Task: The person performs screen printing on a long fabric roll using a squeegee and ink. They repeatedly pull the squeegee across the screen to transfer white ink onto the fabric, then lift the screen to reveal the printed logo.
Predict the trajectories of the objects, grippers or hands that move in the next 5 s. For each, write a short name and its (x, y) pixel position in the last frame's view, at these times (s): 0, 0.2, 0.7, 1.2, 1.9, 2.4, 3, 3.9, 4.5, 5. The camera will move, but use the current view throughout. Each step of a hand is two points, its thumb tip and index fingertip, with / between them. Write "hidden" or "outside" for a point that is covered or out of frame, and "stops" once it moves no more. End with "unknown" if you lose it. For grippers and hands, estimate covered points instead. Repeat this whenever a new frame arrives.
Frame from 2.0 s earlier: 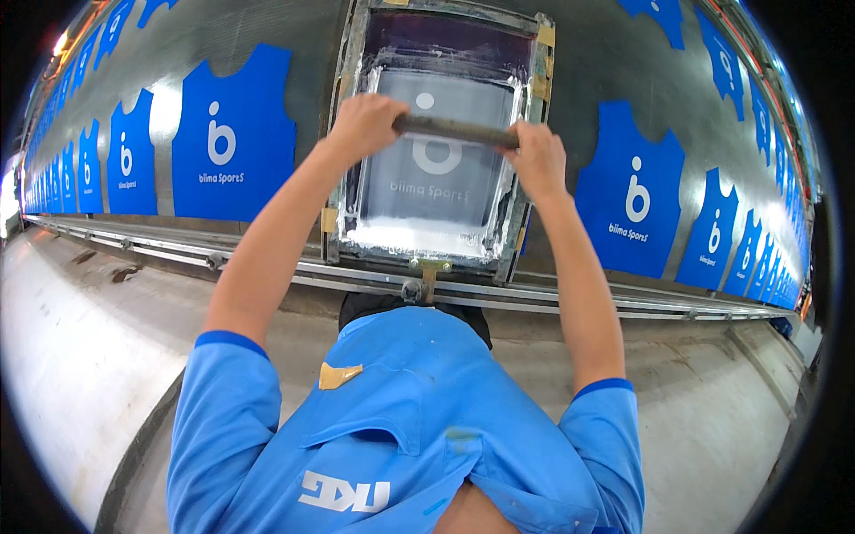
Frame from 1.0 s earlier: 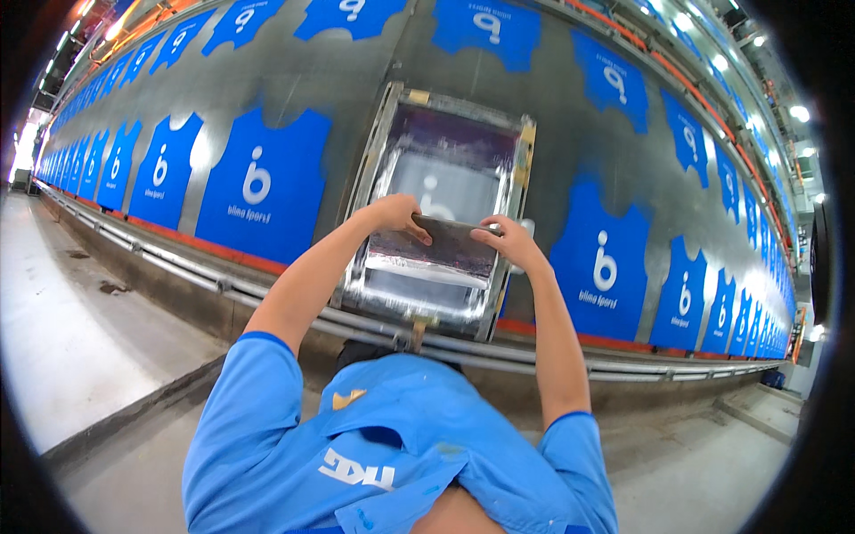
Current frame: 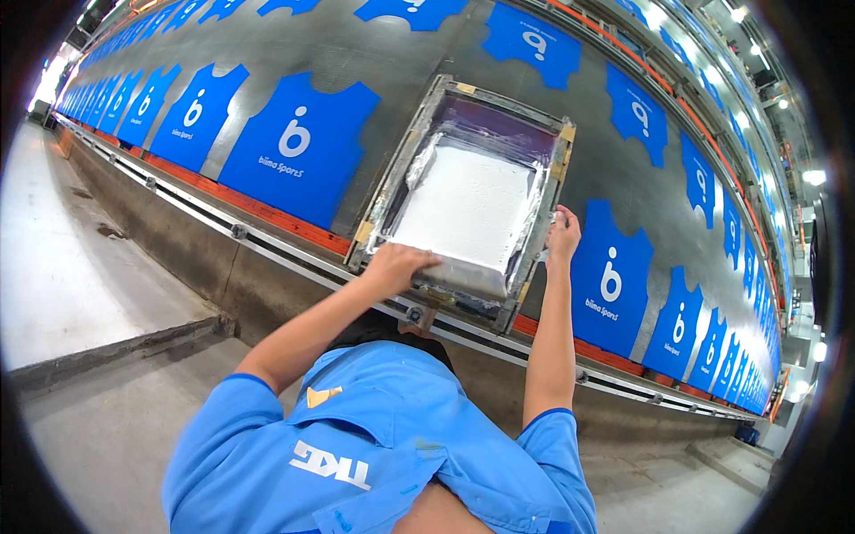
wooden-handled squeegee: (450, 274) (447, 281) (404, 303) (446, 211) (452, 177) (395, 291) (458, 166) (398, 286) (421, 258) (463, 164)
metal screen printing frame: (468, 200) (469, 198) (427, 212) (431, 211) (420, 196) (420, 196) (420, 196) (420, 196) (420, 196) (425, 213)
left hand: (413, 265)/(440, 254) (407, 278)/(433, 268) (360, 297)/(369, 280) (394, 209)/(405, 199) (406, 172)/(415, 157) (345, 272)/(366, 263) (408, 162)/(417, 145) (357, 270)/(363, 262) (404, 268)/(388, 245) (442, 170)/(433, 150)
right hand: (560, 211)/(558, 207) (565, 210)/(562, 207) (529, 242)/(525, 239) (526, 252)/(530, 244) (492, 204)/(509, 197) (448, 313)/(446, 296) (497, 196)/(514, 183) (445, 306)/(452, 292) (438, 277)/(469, 275) (518, 253)/(523, 250)

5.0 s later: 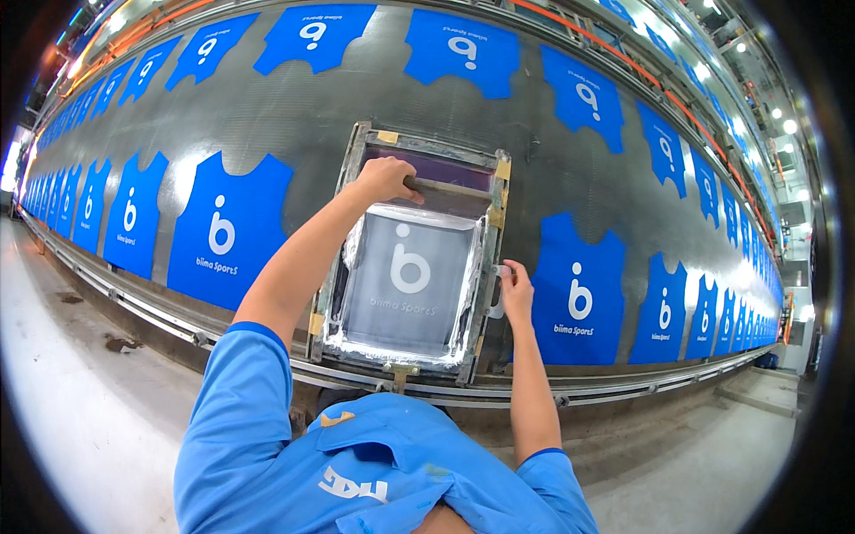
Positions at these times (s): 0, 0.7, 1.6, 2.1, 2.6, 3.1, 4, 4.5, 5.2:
wooden-handled squeegee: (438, 194) (419, 322) (424, 350) (441, 189) (438, 215) (408, 349) (442, 193) (379, 327) (424, 268)
left hand: (419, 204)/(405, 185) (381, 323)/(401, 309) (374, 348)/(383, 338) (395, 197)/(397, 179) (391, 221)/(392, 206) (356, 344)/(371, 333) (391, 192)/(396, 179) (338, 315)/(340, 306) (404, 272)/(388, 251)
right hand: (505, 266)/(508, 261) (517, 225)/(514, 222) (528, 258)/(523, 255) (513, 245)/(524, 223) (474, 233)/(488, 223) (458, 360)/(455, 344) (483, 214)/(497, 203) (432, 335)/(436, 322) (469, 262)/(483, 254)

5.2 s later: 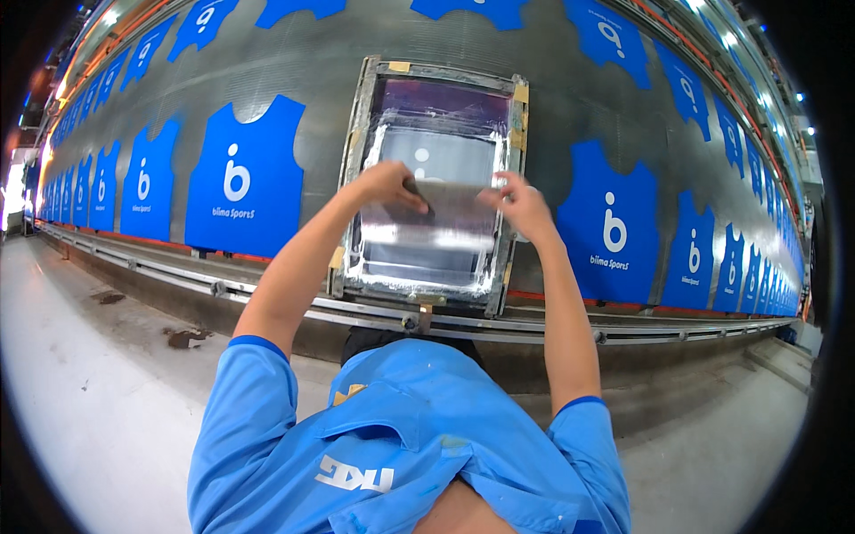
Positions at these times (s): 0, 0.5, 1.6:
wooden-handled squeegee: (441, 207) (459, 116) (458, 122)
left hand: (422, 211)/(405, 193) (438, 126)/(409, 108) (437, 132)/(414, 116)
right hand: (485, 200)/(499, 193) (443, 219)/(446, 193) (510, 225)/(523, 221)

